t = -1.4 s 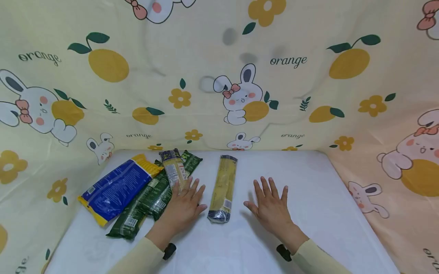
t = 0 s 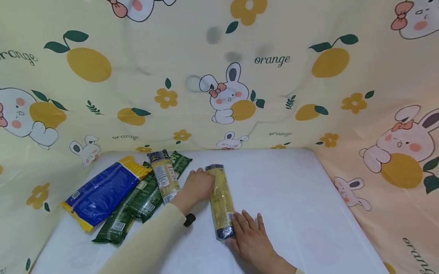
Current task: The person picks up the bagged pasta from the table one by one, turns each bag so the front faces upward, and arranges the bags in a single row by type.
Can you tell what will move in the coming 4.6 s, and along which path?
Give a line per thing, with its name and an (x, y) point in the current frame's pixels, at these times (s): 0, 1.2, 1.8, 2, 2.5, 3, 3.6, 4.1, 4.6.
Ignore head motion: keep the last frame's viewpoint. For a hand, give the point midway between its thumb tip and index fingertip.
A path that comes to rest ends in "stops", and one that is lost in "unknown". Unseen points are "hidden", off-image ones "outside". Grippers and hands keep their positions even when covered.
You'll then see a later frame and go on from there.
yellow spaghetti bag with navy label: (220, 201) (221, 199) (226, 192) (227, 190) (234, 181) (241, 178) (242, 176) (240, 176) (235, 179)
left hand: (218, 184) (224, 164) (230, 151) (233, 147) (238, 143) (245, 143) (247, 143) (246, 141) (236, 143)
right hand: (235, 227) (238, 231) (242, 228) (241, 226) (248, 218) (252, 213) (246, 213) (244, 213) (254, 206)

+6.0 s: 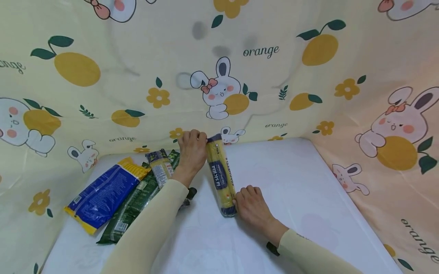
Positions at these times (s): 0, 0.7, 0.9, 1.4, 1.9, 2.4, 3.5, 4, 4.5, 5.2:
yellow spaghetti bag with navy label: (221, 175) (234, 185) (235, 188) (236, 191) (235, 194) (234, 193) (287, 175) stops
clear and gold spaghetti bag with dark ends: (164, 177) (164, 177) (164, 177) (164, 177) (164, 177) (164, 177) (167, 182) (167, 182) (171, 184) (210, 194)
left hand: (209, 139) (224, 147) (224, 149) (226, 154) (237, 183) (228, 181) (169, 170) (169, 169) (175, 165) (215, 174)
right hand: (242, 201) (254, 212) (255, 213) (256, 214) (244, 207) (235, 205) (292, 185) (293, 185) (292, 186) (281, 184)

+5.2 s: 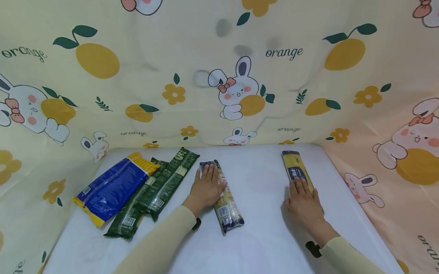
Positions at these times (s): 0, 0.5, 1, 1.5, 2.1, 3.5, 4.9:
clear and gold spaghetti bag with dark ends: (222, 196) (231, 202) (231, 202) (231, 202) (232, 202) (241, 173) (223, 180)
left hand: (225, 174) (233, 181) (232, 173) (233, 166) (231, 162) (242, 137) (208, 144)
right hand: (292, 190) (243, 212) (249, 220) (252, 227) (252, 227) (251, 209) (241, 210)

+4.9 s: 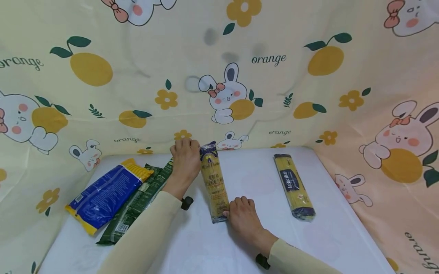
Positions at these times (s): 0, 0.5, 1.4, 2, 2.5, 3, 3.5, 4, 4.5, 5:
clear and gold spaghetti bag with dark ends: (215, 183) (225, 190) (232, 201) (232, 197) (243, 190) (269, 186) (274, 184) stops
green Olivoila pasta bag with red label: (159, 187) (159, 187) (159, 187) (159, 187) (165, 186) (165, 187) (165, 188) (169, 187) (195, 197) (203, 202)
left hand: (200, 148) (209, 151) (224, 161) (229, 187) (179, 174) (171, 179) (175, 181) (182, 182) (210, 188) (212, 189)
right hand: (234, 213) (244, 221) (253, 227) (228, 208) (244, 197) (272, 192) (276, 191) (273, 191) stops

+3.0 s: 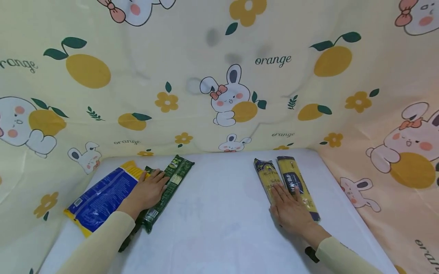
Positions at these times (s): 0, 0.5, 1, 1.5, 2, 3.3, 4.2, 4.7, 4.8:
green Olivoila pasta bag with red label: (165, 191) (165, 192) (169, 191) (196, 202) (204, 207) (206, 213) (207, 213) (207, 207) (207, 205)
left hand: (172, 182) (176, 184) (183, 185) (212, 192) (214, 193) (209, 182) (211, 167) (209, 159) (209, 157)
right hand: (275, 196) (279, 195) (277, 194) (277, 194) (275, 197) (218, 232) (225, 240) stops

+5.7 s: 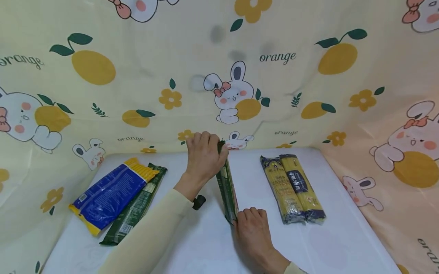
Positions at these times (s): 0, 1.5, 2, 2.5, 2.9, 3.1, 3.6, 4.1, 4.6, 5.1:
green Olivoila pasta bag with red label: (227, 183) (209, 190) (209, 190) (228, 196) (233, 196) (235, 197) (237, 202) (238, 198) (252, 192) (259, 190)
left hand: (224, 144) (198, 149) (192, 151) (214, 154) (221, 154) (224, 155) (238, 188) (227, 192) (163, 197) (144, 204)
right hand: (240, 221) (231, 210) (235, 208) (252, 216) (255, 217) (257, 219) (243, 213) (237, 208) (253, 199) (260, 198)

